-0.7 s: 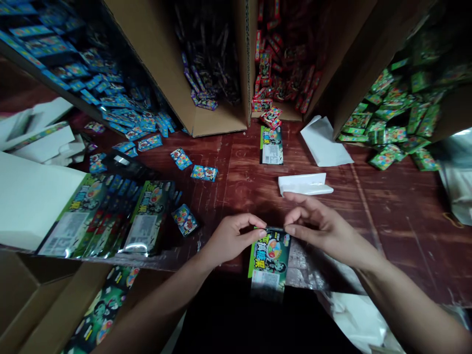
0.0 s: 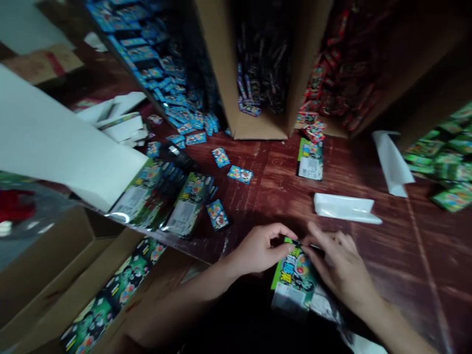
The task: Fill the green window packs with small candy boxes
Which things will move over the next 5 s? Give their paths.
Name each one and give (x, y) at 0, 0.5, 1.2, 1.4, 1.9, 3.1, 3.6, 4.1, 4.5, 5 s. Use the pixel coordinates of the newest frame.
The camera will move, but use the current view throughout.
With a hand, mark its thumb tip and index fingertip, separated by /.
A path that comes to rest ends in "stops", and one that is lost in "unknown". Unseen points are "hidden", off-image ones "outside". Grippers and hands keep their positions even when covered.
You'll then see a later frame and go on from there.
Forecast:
green window pack: (294, 277) (190, 199) hidden hidden hidden hidden hidden hidden hidden hidden
green window pack: (310, 159) (310, 159) (278, 182) (273, 201) (270, 258) (273, 231) (275, 228) (276, 225) stops
blue candy box: (217, 214) (217, 214) (217, 214) (217, 214) (217, 214) hidden hidden (250, 174) (267, 187) (285, 202)
bunch of purple candy boxes: hidden hidden hidden hidden hidden hidden hidden (264, 89) (299, 174) (296, 177)
left hand: (294, 247)/(297, 239) (205, 217)/(190, 184) (281, 170)/(274, 175) (282, 180)/(272, 182) (285, 248)/(291, 236) (218, 226)/(231, 219) unknown
right hand: (312, 251)/(311, 224) (223, 198)/(225, 175) (279, 202)/(278, 198) (277, 229)/(266, 217) (293, 240)/(290, 220) (269, 191)/(276, 188) (261, 97)/(263, 71) (267, 104)/(259, 85) (314, 197)/(332, 165) (312, 200)/(305, 170)

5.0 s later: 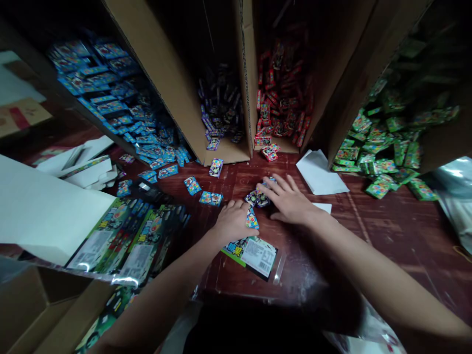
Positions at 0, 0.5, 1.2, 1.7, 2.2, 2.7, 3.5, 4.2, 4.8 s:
green window pack: (251, 253) (251, 253) (251, 253) (251, 253) (251, 253) (251, 253) (251, 253) (251, 253) (262, 258)
blue candy box: (251, 219) (293, 250) (313, 253) (320, 246) (320, 246) (320, 246) (320, 246) (324, 262) (305, 259)
purple candy box: hidden hidden (326, 262) (326, 262) (326, 262) hidden hidden (337, 262) (318, 267)
green candy box: (380, 187) (380, 187) (380, 187) (377, 213) (394, 276) (410, 289) (413, 299) (385, 291) (369, 273)
red candy box: hidden hidden hidden hidden (343, 184) (371, 268) (396, 281) (374, 281) hidden
left hand: (256, 234)/(251, 208) (295, 271)/(293, 234) (314, 273)/(319, 236) (295, 161)/(292, 149) (357, 182)/(351, 171) (386, 284)/(374, 257) (409, 310)/(398, 278) (337, 263)/(372, 261) (263, 282)/(272, 244)

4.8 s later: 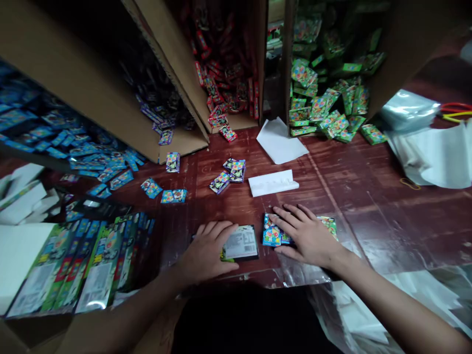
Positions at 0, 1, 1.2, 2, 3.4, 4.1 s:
green window pack: (229, 244) (243, 237) (244, 237) (251, 237) (250, 236) (258, 243)
green candy box: (328, 227) hidden hidden (311, 235) (286, 230) (272, 207)
left hand: (234, 266)/(238, 227) (250, 260)/(253, 222) (251, 259)/(254, 222) (258, 259)/(260, 222) (262, 254)/(263, 218) (260, 221)/(261, 218)
right hand: (279, 252)/(270, 217) (294, 254)/(282, 224) (291, 251)/(281, 226) (302, 257)/(289, 219) (297, 241)/(279, 216) (294, 220)/(263, 200)

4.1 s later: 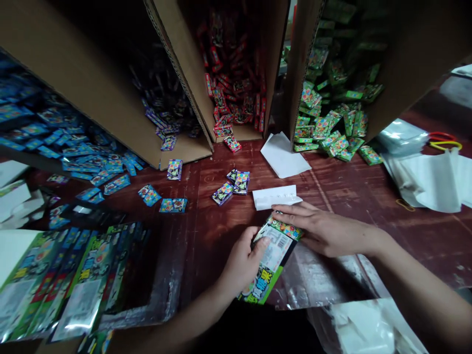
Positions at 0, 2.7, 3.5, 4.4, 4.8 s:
green window pack: (267, 262) (266, 249) (252, 260) stops
white sticker backing sheet: (276, 197) (276, 197) (274, 197) (289, 205) (297, 200)
left hand: (268, 238)/(268, 233) (265, 230)/(267, 231) (256, 211)/(259, 206) (281, 188)/(284, 181) (275, 185)/(283, 188)
right hand: (303, 239)/(273, 216) (285, 237)/(278, 228) (288, 193)/(285, 178) (312, 191)/(309, 191) (323, 203)/(313, 199)

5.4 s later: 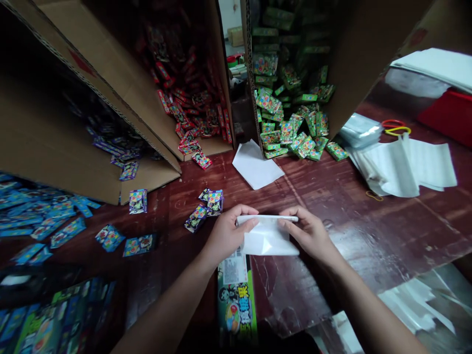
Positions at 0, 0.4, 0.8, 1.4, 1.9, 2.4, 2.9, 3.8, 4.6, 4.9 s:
green window pack: (236, 298) (236, 298) (236, 298) (236, 298) (236, 298) (235, 297) (226, 317) (229, 321) (219, 320) (228, 324)
left hand: (258, 220)/(257, 215) (252, 208)/(251, 218) (255, 212)/(255, 216) (252, 204)/(252, 212) (262, 199)/(261, 210) (221, 258)/(226, 259) (209, 287)/(215, 278) (215, 295)/(212, 283) (189, 328)/(183, 303) (201, 325)/(196, 295)
right hand: (283, 223)/(283, 216) (281, 218)/(282, 224) (287, 216)/(287, 216) (295, 212)/(289, 206) (295, 203)/(295, 180) (265, 242)/(260, 211) (238, 283)/(224, 261) (224, 283)/(202, 263) (216, 289)/(230, 234) (226, 302)/(230, 252)

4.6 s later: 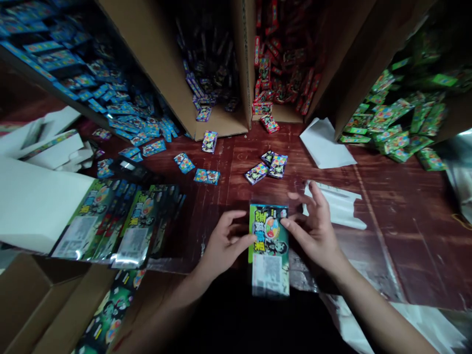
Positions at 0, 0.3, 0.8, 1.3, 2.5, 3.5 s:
green window pack: (269, 249) (272, 256) (273, 263) (275, 260) (287, 264) (285, 263)
left hand: (255, 240)/(248, 223) (262, 243)/(258, 223) (264, 235)/(267, 232) (265, 230)/(268, 231) (288, 243)/(285, 233) (283, 231)/(281, 221)
right hand: (288, 220)/(313, 184) (286, 236)/(301, 201) (293, 239)/(300, 205) (290, 237)/(291, 206) (306, 237)/(318, 199) (293, 232)/(289, 229)

